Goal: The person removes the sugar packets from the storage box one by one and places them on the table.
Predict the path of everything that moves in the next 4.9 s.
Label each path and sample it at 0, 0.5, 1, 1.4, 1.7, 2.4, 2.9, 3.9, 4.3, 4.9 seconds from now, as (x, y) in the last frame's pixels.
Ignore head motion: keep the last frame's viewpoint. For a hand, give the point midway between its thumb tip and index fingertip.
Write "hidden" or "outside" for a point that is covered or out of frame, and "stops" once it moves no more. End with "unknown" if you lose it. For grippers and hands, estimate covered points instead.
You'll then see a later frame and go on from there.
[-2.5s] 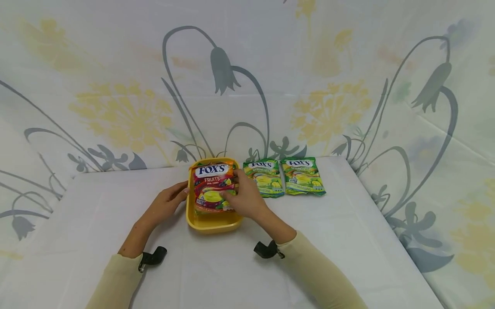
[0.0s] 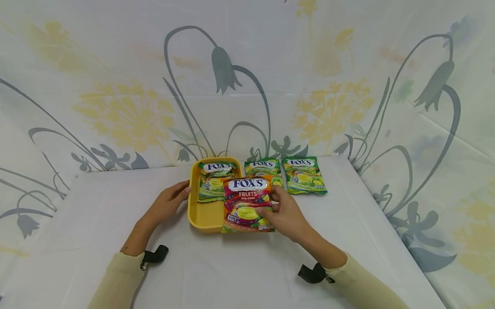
red Fox's Fruits candy packet: (248, 204) (254, 207) (261, 210) (267, 211) (270, 212) stops
right hand: (261, 198) (267, 201) (275, 201) (281, 202) (284, 204) (283, 209) (284, 211) (287, 209) (282, 207) (265, 198)

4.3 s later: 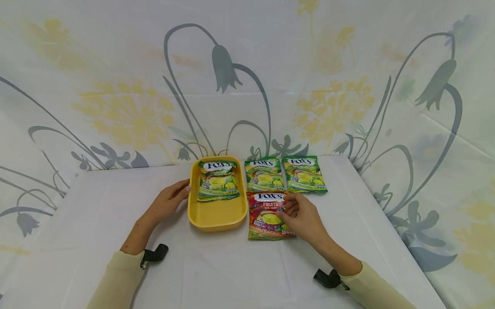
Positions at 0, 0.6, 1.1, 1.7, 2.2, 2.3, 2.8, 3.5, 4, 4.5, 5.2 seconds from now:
green Fox's candy packet: (218, 181) (218, 181) (218, 181) (218, 181) (218, 181) (218, 181) (218, 181) (217, 182) (215, 186) (213, 193) (214, 195)
right hand: (282, 206) (266, 198) (257, 189) (246, 182) (235, 176) (233, 176) (227, 175) (225, 174) (226, 176) (221, 182) (218, 187)

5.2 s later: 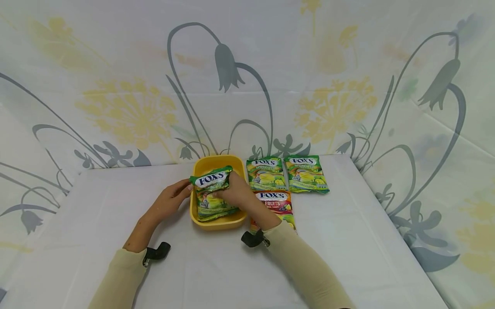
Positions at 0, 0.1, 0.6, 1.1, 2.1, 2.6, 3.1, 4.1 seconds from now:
green Fox's candy packet: (216, 194) (215, 191) (219, 184) (226, 187) (257, 195) (270, 196) (283, 198) (314, 208)
right hand: (220, 186) (221, 185) (226, 176) (232, 177) (261, 184) (274, 187) (287, 188) (316, 198)

